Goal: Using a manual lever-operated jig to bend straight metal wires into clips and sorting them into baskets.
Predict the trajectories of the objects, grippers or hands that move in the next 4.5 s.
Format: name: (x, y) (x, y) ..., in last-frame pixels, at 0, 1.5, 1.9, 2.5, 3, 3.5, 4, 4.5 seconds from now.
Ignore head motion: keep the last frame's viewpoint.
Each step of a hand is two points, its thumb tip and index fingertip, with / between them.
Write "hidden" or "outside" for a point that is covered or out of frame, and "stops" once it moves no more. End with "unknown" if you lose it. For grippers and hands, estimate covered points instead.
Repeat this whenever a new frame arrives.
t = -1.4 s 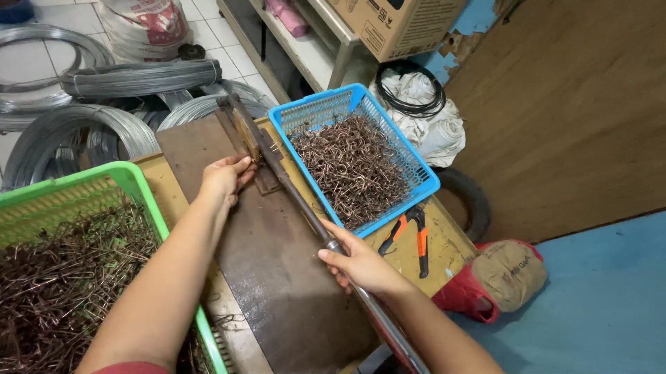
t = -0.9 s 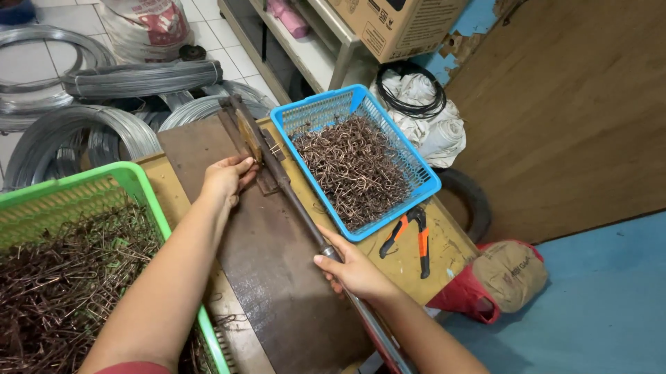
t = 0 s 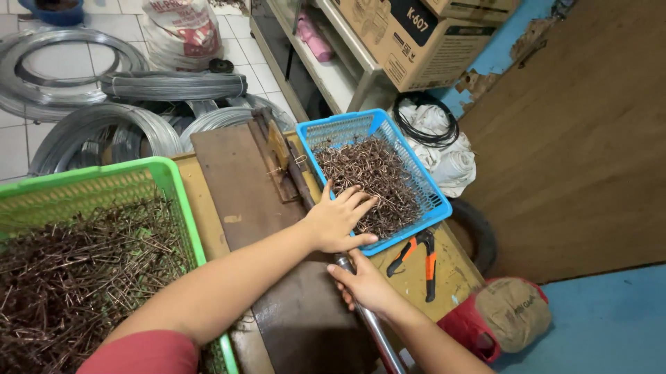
long steel jig lever: (341, 262) (339, 265) (336, 266) (341, 271) (344, 262) (350, 251) (339, 267) (340, 267)
small bunch of copper wires: (287, 165) (287, 165) (287, 165) (281, 172) (280, 174) (289, 191) (243, 193) (267, 162)
left hand: (377, 239)/(378, 196) (377, 243)/(379, 204) (347, 217)/(357, 200) (273, 169)/(274, 168) (272, 174)/(276, 172) (283, 193)/(284, 188) (228, 194)/(230, 188) (268, 138)/(261, 130)
right hand: (329, 266)/(332, 257) (328, 276)/(335, 272) (326, 274)/(332, 266) (325, 275)/(334, 248) (333, 273)/(343, 233) (338, 260)/(347, 224) (328, 270)/(332, 245) (328, 269)/(332, 246)

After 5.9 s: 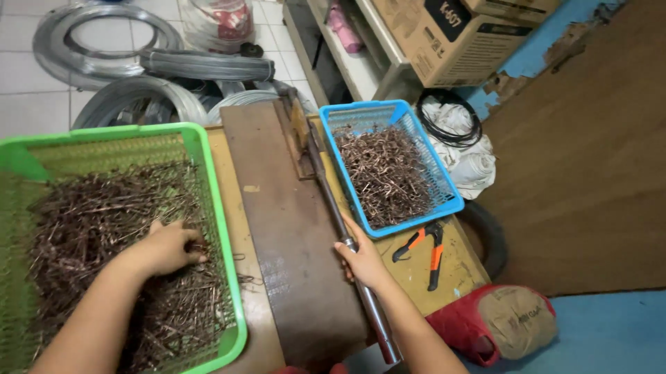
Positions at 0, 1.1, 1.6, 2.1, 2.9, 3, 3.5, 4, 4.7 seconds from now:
long steel jig lever: (350, 244) (351, 244) (350, 244) (350, 243) (351, 243) (352, 243) (351, 245) (357, 220) (356, 209)
small bunch of copper wires: (201, 250) (153, 216) (159, 208) (168, 202) (165, 201) (165, 203) (170, 195) (246, 154) (286, 147)
left hand: (202, 260)/(198, 245) (157, 215)/(166, 220) (160, 195)/(171, 203) (172, 208)/(173, 190) (170, 208)/(165, 185) (170, 211)/(157, 178) (163, 189)/(166, 184) (247, 144)/(241, 145) (278, 141)/(273, 144)
right hand: (336, 244)/(341, 214) (339, 245)/(344, 213) (339, 245)/(344, 214) (339, 244)/(344, 212) (340, 244)/(345, 213) (340, 245)/(344, 213) (340, 245)/(345, 214) (348, 226)/(351, 195) (343, 216)/(347, 182)

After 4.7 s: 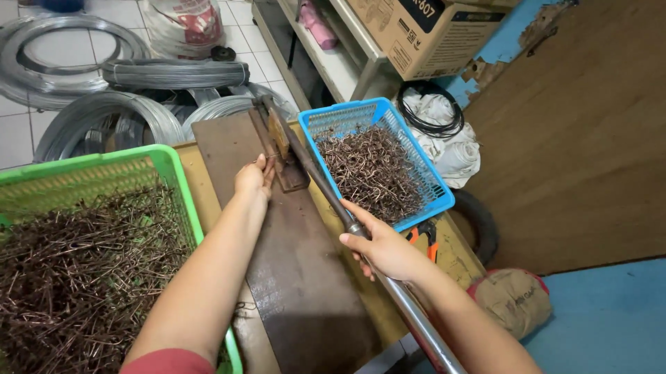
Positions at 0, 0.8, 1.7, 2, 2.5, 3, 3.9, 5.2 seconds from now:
long steel jig lever: (356, 231) (347, 250) (345, 256) (343, 252) (343, 254) (341, 254) (341, 255) (359, 229)
left hand: (263, 155)/(257, 158) (272, 157)/(268, 162) (272, 158)/(256, 171) (374, 239)/(384, 196) (373, 241)/(382, 203) (373, 242)/(380, 206) (372, 240)/(380, 201) (275, 167)/(277, 166)
right hand: (343, 240)/(342, 200) (334, 257)/(336, 217) (332, 260)/(336, 223) (331, 256)/(334, 243) (319, 272)/(333, 248) (328, 266)/(339, 256) (328, 262)/(336, 263) (350, 242)/(356, 207)

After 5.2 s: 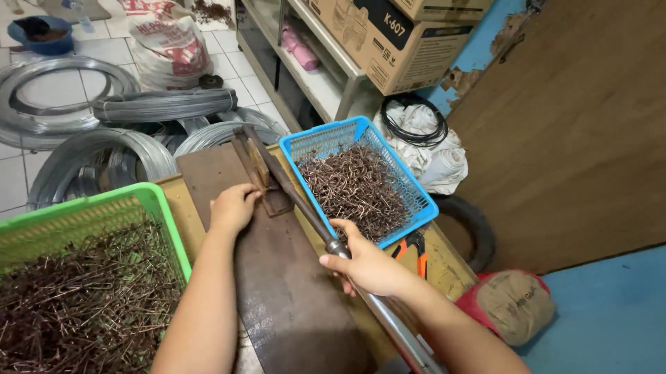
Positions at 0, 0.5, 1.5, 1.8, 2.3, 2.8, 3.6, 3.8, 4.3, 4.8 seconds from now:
long steel jig lever: (335, 247) (329, 272) (326, 274) (325, 275) (327, 278) stops
small bunch of copper wires: (264, 191) (235, 229) hidden hidden hidden hidden hidden hidden hidden hidden
left hand: (257, 191)/(259, 190) (225, 227)/(226, 227) (204, 215)/(168, 194) (161, 271)/(109, 243) (174, 328)/(140, 299) (139, 297)/(131, 290) (140, 294)/(140, 262) (142, 293)/(143, 264) (128, 287)/(124, 267) (115, 277)/(112, 261)
right hand: (326, 261)/(332, 226) (318, 281)/(325, 248) (315, 282)/(320, 257) (313, 282)/(317, 259) (314, 281)/(318, 255) (314, 286)/(311, 245) (315, 287)/(316, 244) (315, 286)/(315, 244) (317, 286)/(315, 244) (314, 292)/(314, 244)

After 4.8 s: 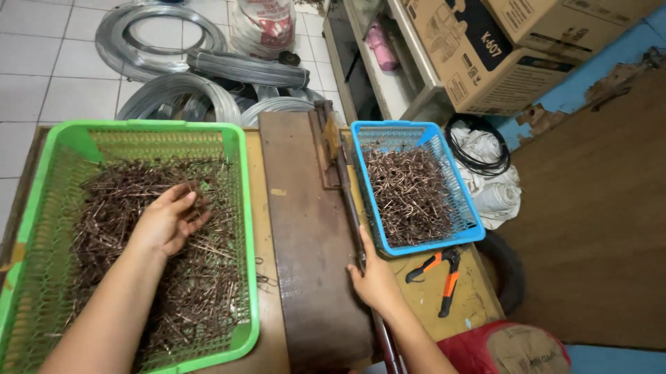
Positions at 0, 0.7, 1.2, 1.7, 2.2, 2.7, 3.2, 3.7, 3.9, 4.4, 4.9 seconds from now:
long steel jig lever: (362, 260) (383, 237) (376, 242) (372, 249) (369, 249) (369, 248) (365, 250) stops
small bunch of copper wires: (198, 199) (310, 156) (326, 150) (326, 160) (328, 157) (328, 156) (337, 154) stops
left hand: (193, 196)/(192, 183) (310, 151)/(308, 154) (321, 146)/(318, 140) (320, 159)/(317, 157) (320, 157)/(319, 156) (321, 157)/(321, 155) (398, 196)/(403, 164) (410, 229)/(421, 196) (408, 232)/(421, 200) stops
right hand: (351, 266)/(364, 224) (370, 246)/(372, 206) (366, 250)/(372, 212) (362, 256)/(368, 218) (358, 252)/(367, 218) (358, 251)/(367, 217) (355, 257)/(366, 224) (344, 257)/(356, 247) (347, 261)/(357, 246) (349, 260)/(359, 244) (351, 255)/(357, 243)

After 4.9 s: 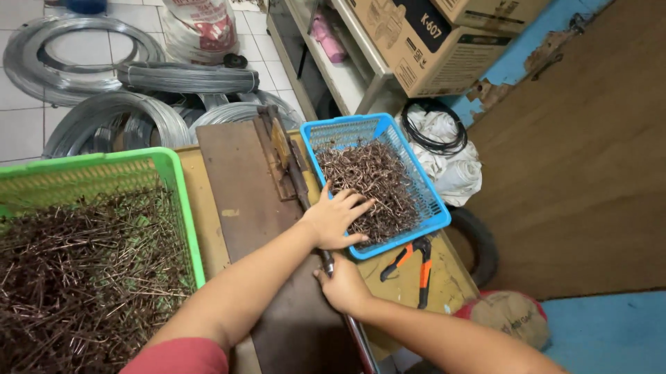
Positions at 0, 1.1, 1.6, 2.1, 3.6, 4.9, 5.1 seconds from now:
long steel jig lever: (328, 262) (335, 269) (344, 236) (344, 258) (329, 274) stops
small bunch of copper wires: (281, 168) (274, 170) (276, 176) (266, 191) hidden hidden hidden
small bunch of copper wires: hidden hidden hidden hidden hidden (116, 266) (130, 265)
left hand: (369, 238)/(375, 199) (266, 169)/(268, 165) (266, 174)/(270, 170) (261, 187)/(263, 183) (168, 284)/(126, 245) (114, 264)/(126, 238) (130, 269)/(144, 238)
right hand: (316, 271)/(321, 255) (320, 275)/(324, 229) (336, 251)/(340, 193) (335, 274)/(341, 219) (315, 279)/(326, 242) stops

